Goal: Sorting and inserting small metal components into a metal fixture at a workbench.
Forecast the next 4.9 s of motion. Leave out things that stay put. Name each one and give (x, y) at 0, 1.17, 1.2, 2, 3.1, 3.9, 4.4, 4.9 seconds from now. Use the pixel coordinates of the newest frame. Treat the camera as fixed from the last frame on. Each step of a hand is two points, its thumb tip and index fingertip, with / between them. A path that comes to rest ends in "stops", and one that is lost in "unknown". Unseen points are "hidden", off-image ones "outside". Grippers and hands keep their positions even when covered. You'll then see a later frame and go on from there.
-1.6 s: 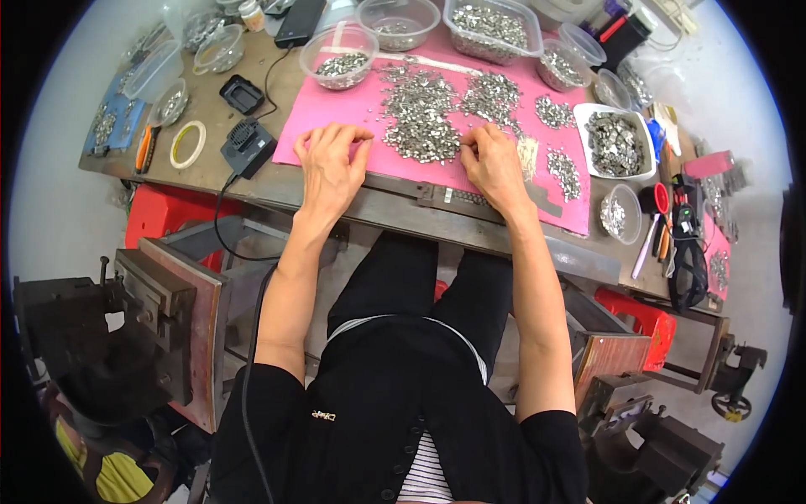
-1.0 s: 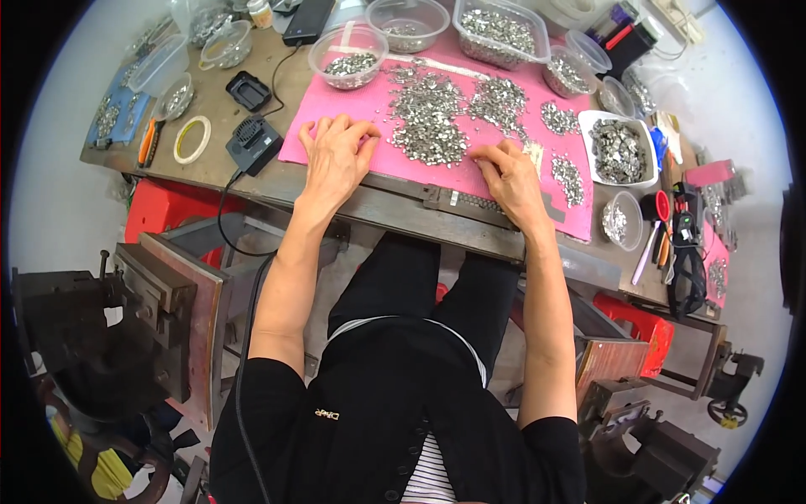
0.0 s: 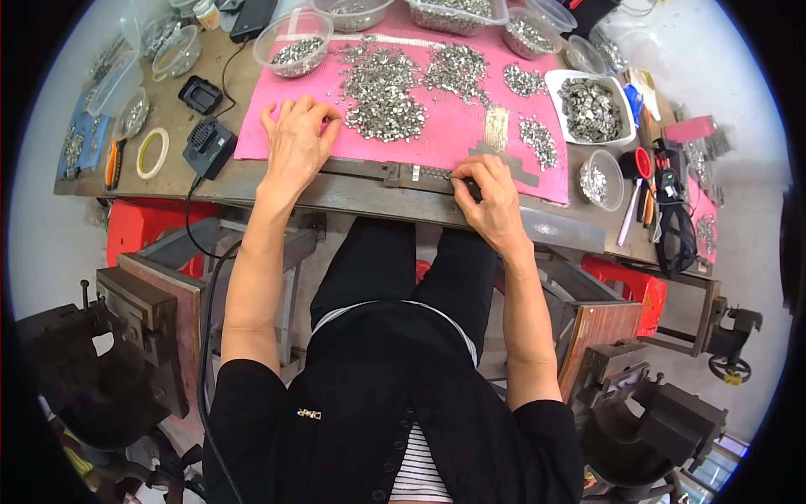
handful of small silver metal pieces: hidden hidden hidden hidden hidden (450, 6) outside outside
left hand: (337, 123)/(334, 119) (435, 177)/(438, 169) (434, 177)/(438, 169) (407, 192)/(398, 162) (410, 172)/(410, 162) (404, 175)/(404, 164) (404, 174)/(404, 163) (401, 183)/(405, 173)
right hand: (459, 182)/(462, 176) (485, 179)/(488, 171) (485, 179)/(488, 171) (488, 188)/(491, 181) (460, 78)/(462, 70) outside outside outside

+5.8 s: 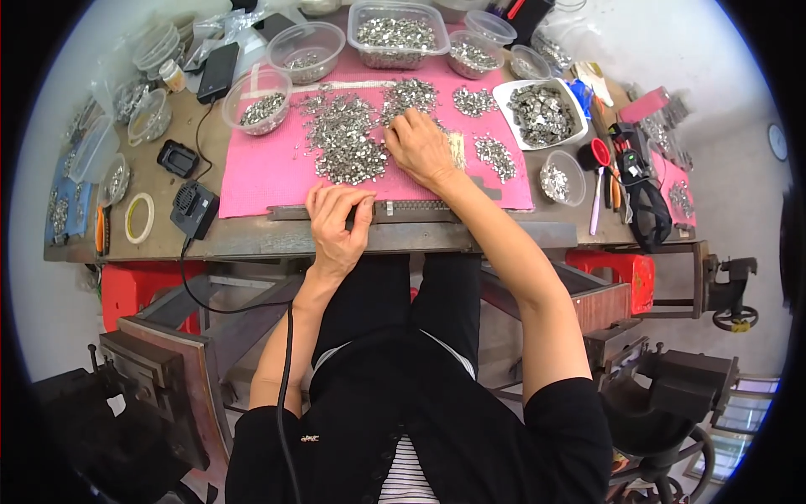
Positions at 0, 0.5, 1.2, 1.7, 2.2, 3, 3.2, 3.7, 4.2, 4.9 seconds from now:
left hand: (368, 199)/(368, 194) (384, 160)/(385, 134) (379, 173)/(377, 168) (385, 177)/(382, 171) (382, 175)/(380, 168) (395, 205)/(394, 197) (394, 208)/(392, 198) (399, 209)/(398, 199) (389, 178)/(385, 173) (404, 199)/(399, 194)
right hand: (387, 132)/(398, 128) (408, 126)/(407, 128) (432, 165)/(426, 158) (406, 179)/(413, 174) (413, 179)/(416, 173) (414, 202)/(418, 195) (412, 204)/(414, 197) (405, 174)/(408, 169) (415, 201)/(415, 198) (431, 190)/(434, 187)

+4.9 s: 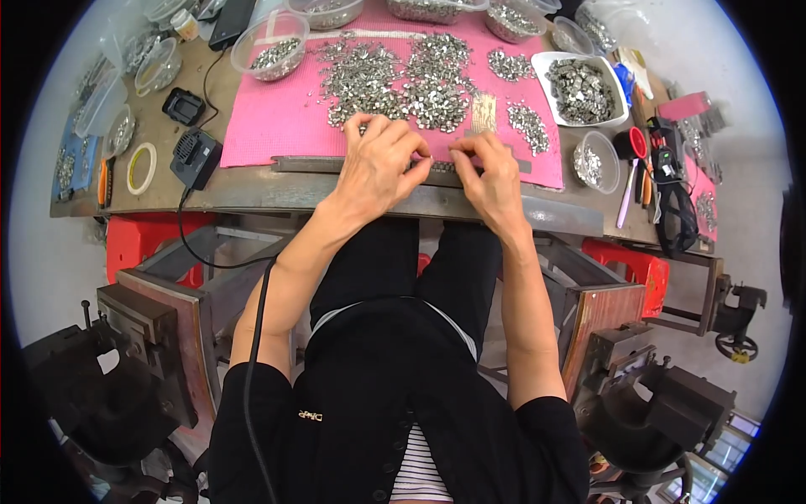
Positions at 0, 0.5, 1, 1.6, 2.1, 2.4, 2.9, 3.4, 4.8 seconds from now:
left hand: (424, 160)/(419, 154) (425, 170)/(423, 161) (391, 181)/(378, 154) (387, 178)/(374, 161) (423, 155)/(428, 129) (406, 139)/(408, 132) (416, 134)/(418, 127) (411, 129)/(408, 121) (435, 161)/(435, 153)
right hand: (455, 154)/(458, 150) (452, 173)/(453, 162) (460, 191)/(479, 164) (468, 191)/(481, 165) (441, 139)/(446, 128) (461, 145)/(459, 136) (455, 149)/(457, 140) (456, 148)/(459, 139) (461, 167)/(466, 162)

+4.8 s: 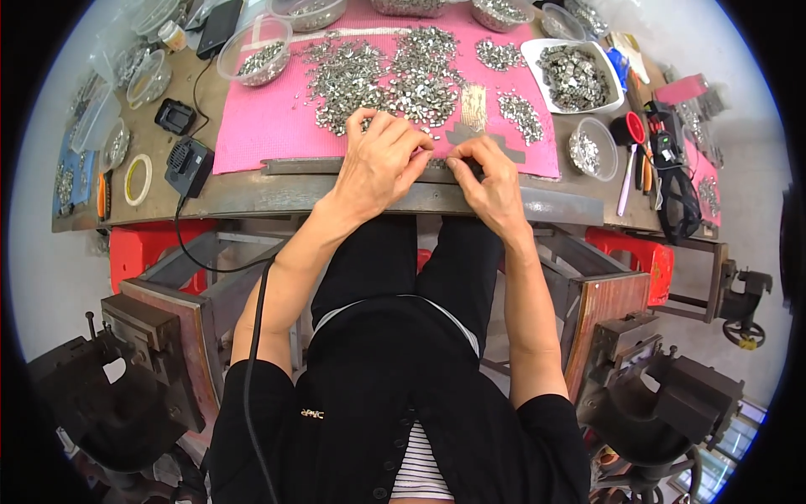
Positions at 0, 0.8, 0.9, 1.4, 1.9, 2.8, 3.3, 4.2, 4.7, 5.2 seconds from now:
long flat metal strip: (319, 165) (319, 165) (319, 165) (319, 165) (319, 165) (319, 165) (319, 165) (319, 165) (313, 165) (412, 187)
left hand: (425, 156)/(425, 148) (431, 165)/(432, 155) (428, 163)/(430, 154) (426, 161)/(428, 152) (410, 139)/(409, 134) (406, 139)/(403, 133) (424, 149)/(424, 144) (425, 158)/(426, 150) (302, 176)/(289, 155) (406, 199)/(411, 159)
right hand: (454, 161)/(458, 155) (449, 145)/(454, 141) (455, 155)/(458, 150) (443, 146)/(444, 138) (453, 148)/(459, 146) (427, 133)/(431, 127) (451, 138)/(453, 134) (450, 163)/(459, 156) (438, 166)/(455, 154) (495, 152)/(496, 150)

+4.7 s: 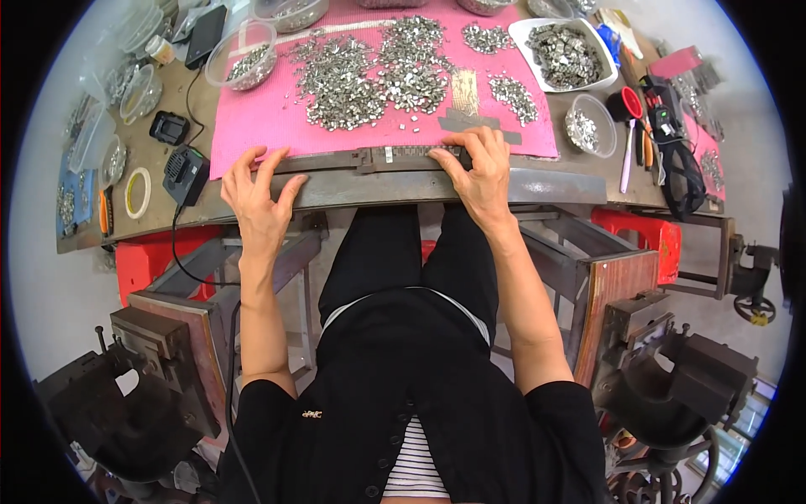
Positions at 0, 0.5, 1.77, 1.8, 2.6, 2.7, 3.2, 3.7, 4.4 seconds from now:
long flat metal strip: (307, 161) (405, 174) (423, 158) (424, 158) (426, 158) (425, 159) (424, 156) (410, 157) (410, 157)
left hand: (298, 173)/(283, 153) (401, 187)/(402, 145) (428, 172)/(429, 132) (428, 173)/(429, 133) (433, 171)/(432, 133) (433, 171)/(432, 131) (432, 170)/(431, 129) (435, 37)/(437, 23) (431, 26)/(427, 22)
right hand: (433, 153)/(449, 140) (490, 134)/(491, 133) (494, 58)/(498, 59) (493, 58)/(496, 59) (458, 157)/(464, 150) (456, 159)/(461, 153) (458, 166)/(456, 157) (456, 42)/(453, 36) (459, 144)/(461, 141)

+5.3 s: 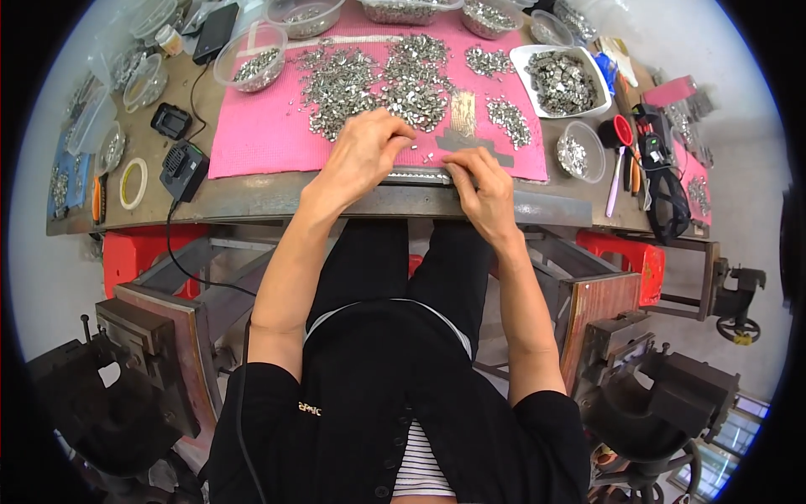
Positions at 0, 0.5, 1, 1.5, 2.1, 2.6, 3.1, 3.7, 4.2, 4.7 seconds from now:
left hand: (404, 139)/(406, 133) (398, 143)/(396, 138) (419, 159)/(424, 155) (424, 160)/(425, 155) (426, 156)/(427, 152) (417, 161)/(418, 155) (426, 180)/(428, 165) (412, 185)/(415, 176) (369, 159)/(374, 147) (404, 160)/(408, 151)
right hand: (449, 165)/(448, 158) (430, 159)/(429, 150) (450, 148)/(451, 143) (441, 178)/(445, 169) (445, 179)/(444, 165) (440, 178)/(443, 164) (450, 171)/(450, 162) (433, 145)/(428, 137) (397, 150)/(399, 145) (447, 94)/(446, 83)

